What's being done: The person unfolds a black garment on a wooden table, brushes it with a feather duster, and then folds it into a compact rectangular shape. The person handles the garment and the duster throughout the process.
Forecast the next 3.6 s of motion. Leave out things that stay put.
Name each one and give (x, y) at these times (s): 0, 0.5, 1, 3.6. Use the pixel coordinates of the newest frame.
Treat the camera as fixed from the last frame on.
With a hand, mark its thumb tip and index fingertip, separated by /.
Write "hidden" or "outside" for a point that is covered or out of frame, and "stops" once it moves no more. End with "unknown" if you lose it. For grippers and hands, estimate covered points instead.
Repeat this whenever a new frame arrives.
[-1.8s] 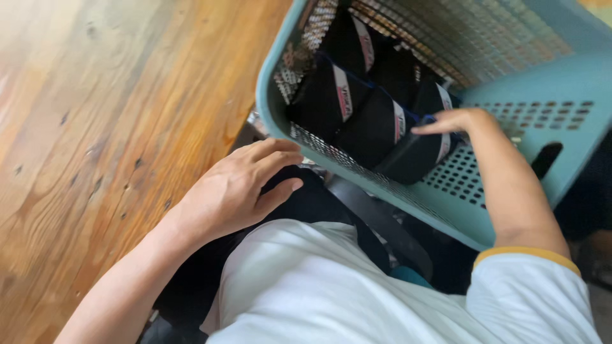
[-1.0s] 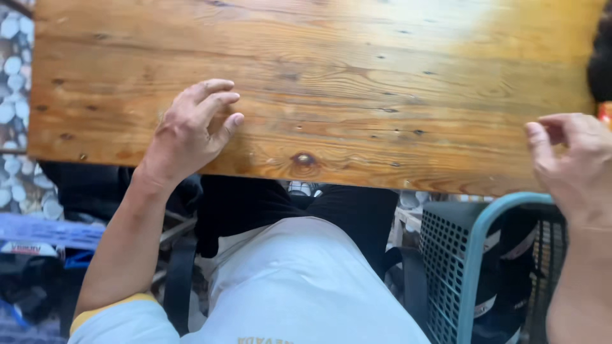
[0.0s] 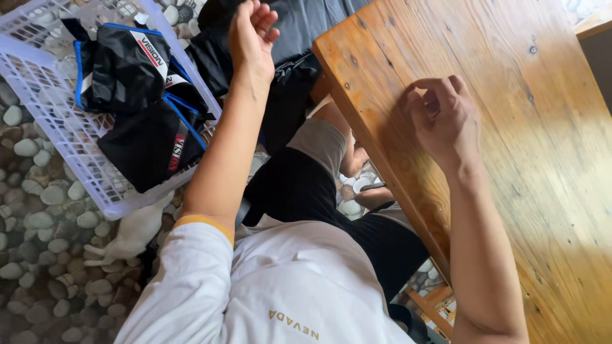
black garment: (292, 91) (292, 91) (345, 27) outside
left hand: (253, 6)/(260, 7) (297, 51)/(303, 62) (335, 57)/(330, 60) outside
right hand: (415, 97)/(416, 90) (418, 89)/(418, 78) (417, 84)/(419, 75) outside/(605, 135)

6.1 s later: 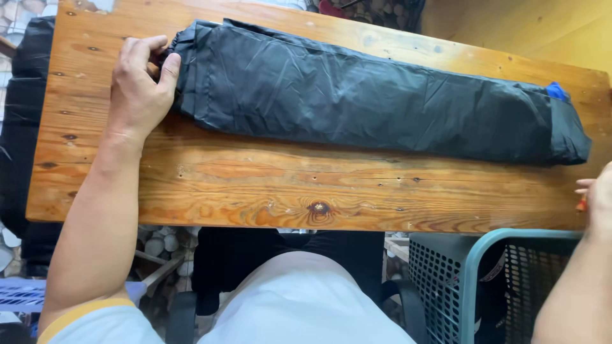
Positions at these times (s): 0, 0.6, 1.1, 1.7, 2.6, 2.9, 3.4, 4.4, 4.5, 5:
black garment: (373, 100) (372, 99) (372, 99) (372, 99) (372, 99) (372, 99) (372, 99) (383, 109) (378, 118) (344, 139)
feather duster with orange handle: (585, 199) (258, 142) (517, 146) (513, 157) (394, 144) (470, 138) (598, 128) outside outside (546, 170)
left hand: (176, 58)/(167, 42) (179, 56)/(171, 39) (219, 102)/(197, 51) (175, 94)/(153, 49) (176, 92)/(148, 40) (177, 95)/(148, 42) (170, 83)/(134, 19) (259, 131)/(263, 114) (244, 179)/(262, 169) (248, 223)/(251, 216)
right hand: (606, 161)/(584, 172) (313, 232)/(305, 191) (470, 200)/(475, 190) (472, 213)/(471, 201) (406, 235)/(412, 207) (461, 207)/(475, 182) (568, 175)/(578, 171) (608, 177)/(606, 187) outside/(609, 196) (493, 256)/(489, 250)

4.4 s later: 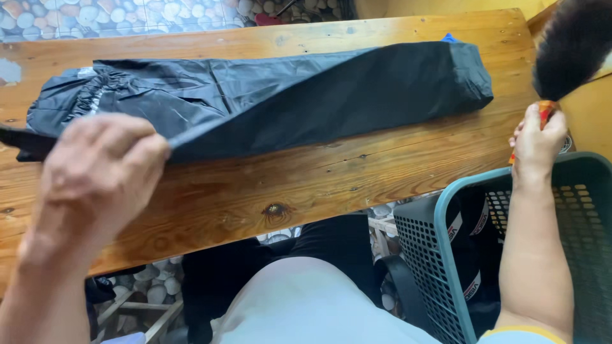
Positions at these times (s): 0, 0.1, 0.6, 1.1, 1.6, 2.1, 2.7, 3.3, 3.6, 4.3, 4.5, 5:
black garment: (273, 105) (268, 115) (259, 142) (255, 145) (255, 145) (279, 138) (260, 144) (262, 143) (262, 143) (272, 135) (271, 137) (280, 135)
feather duster with orange handle: (572, 55) (575, 65) (451, 117) (316, 176) (449, 152) (401, 143) (369, 133) (256, 194) (365, 147) (468, 134) (496, 134) (268, 204)
left hand: (166, 158)/(161, 141) (165, 207)/(177, 193) (193, 248)/(193, 240) (179, 238)/(160, 219) (159, 214)/(152, 188) (141, 125)/(148, 68) (122, 178)/(134, 175) (128, 170)/(123, 174) (181, 125)/(170, 91) (221, 124)/(210, 127) (232, 188)/(233, 187) (254, 227)/(237, 206)
right hand: (534, 106)/(535, 115) (540, 113)/(539, 123) (435, 211)/(433, 206) (338, 261)/(341, 237) (405, 221)/(407, 220) (388, 227)/(387, 216) (358, 231)/(363, 210) (314, 272)/(308, 242) (368, 232)/(365, 220) (444, 215)/(438, 208) (457, 218)/(457, 211) (342, 264)/(335, 231)

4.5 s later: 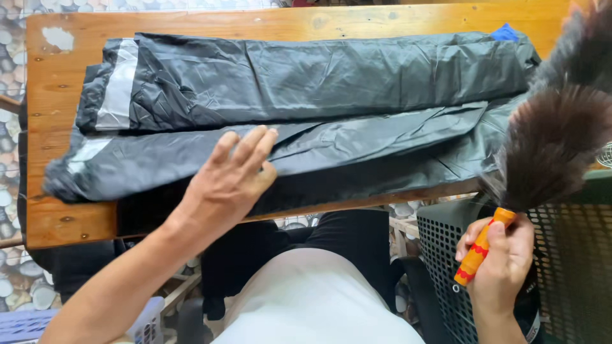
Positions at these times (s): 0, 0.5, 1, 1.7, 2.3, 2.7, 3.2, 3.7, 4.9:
feather duster with orange handle: (555, 134) (295, 188) (284, 203) (499, 137) (502, 138) (561, 135) (486, 130) (412, 131) (418, 138)
left hand: (264, 167)/(264, 167) (280, 209)/(266, 187) (267, 210)/(258, 190) (266, 87)/(257, 54) (274, 51)/(271, 40) (282, 96)/(283, 103) (267, 195)/(283, 184) (240, 194)/(256, 181) (240, 124)/(231, 94)
right hand: (496, 222)/(497, 215) (364, 257)/(360, 222) (357, 267)/(350, 235) (458, 208)/(455, 199) (463, 209)/(458, 200) (492, 216)/(488, 205) (450, 214)/(451, 201) (379, 214)/(385, 192) (438, 222)/(445, 198)

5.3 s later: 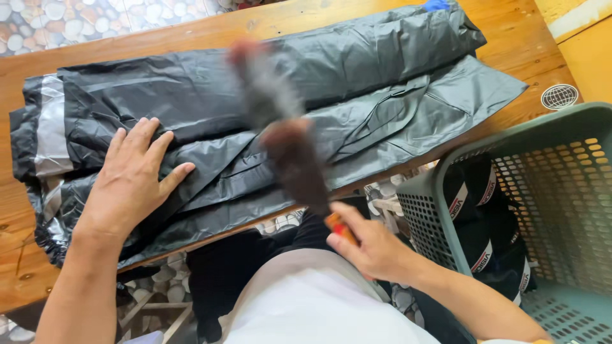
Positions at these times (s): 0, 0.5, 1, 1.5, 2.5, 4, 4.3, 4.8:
black garment: (258, 129) (258, 129) (258, 121) (254, 115) (254, 118) (253, 124) (246, 122) (246, 121)
feather duster with orange handle: (292, 153) (437, 101) (330, 155) (433, 135) (399, 175) (297, 164) (345, 119) (348, 114)
left hand: (189, 169)/(167, 132) (189, 148)/(180, 115) (200, 107)/(198, 99) (188, 51)/(176, 52) (190, 144)/(172, 102) (101, 161)/(74, 152) (145, 226)/(110, 168) (97, 164)/(87, 158)
right hand: (339, 236)/(332, 209) (409, 186)/(413, 174) (383, 248)/(374, 215) (405, 219)/(407, 203) (472, 259)/(452, 237) (357, 242)/(353, 208) (371, 218)/(373, 186) (373, 222)/(377, 188)

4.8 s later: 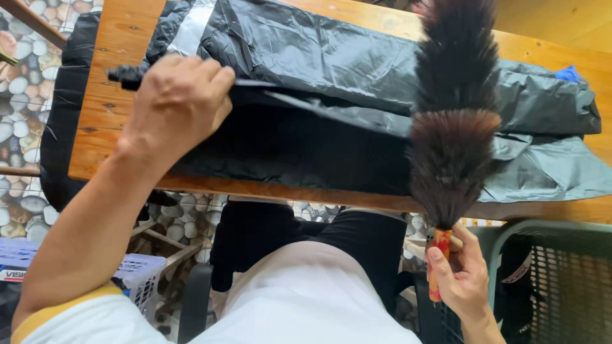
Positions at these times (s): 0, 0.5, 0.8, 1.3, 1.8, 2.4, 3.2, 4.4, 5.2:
black garment: (363, 110) (375, 115) (374, 114) (362, 110) (363, 106) (350, 73) (344, 75) (352, 82) (348, 91)
feather duster with orange handle: (452, 143) (375, 158) (495, 151) (536, 157) outside (430, 136) outside stops
left hand: (226, 89)/(223, 80) (237, 17)/(219, 16) (218, 18)/(209, 3) (225, 42)/(215, 6) (315, 154)/(309, 168) (311, 27)/(303, 16) (304, 39)/(293, 32) (249, 25)/(238, 12) (230, 26)/(215, 10)
right hand: (432, 253)/(447, 223) (406, 246)/(418, 215) (426, 229)/(438, 212) (497, 228)/(506, 218) (562, 238)/(566, 232) (434, 237)/(452, 206) (589, 163)/(610, 161) (505, 75)/(515, 61) (532, 81)/(538, 86)

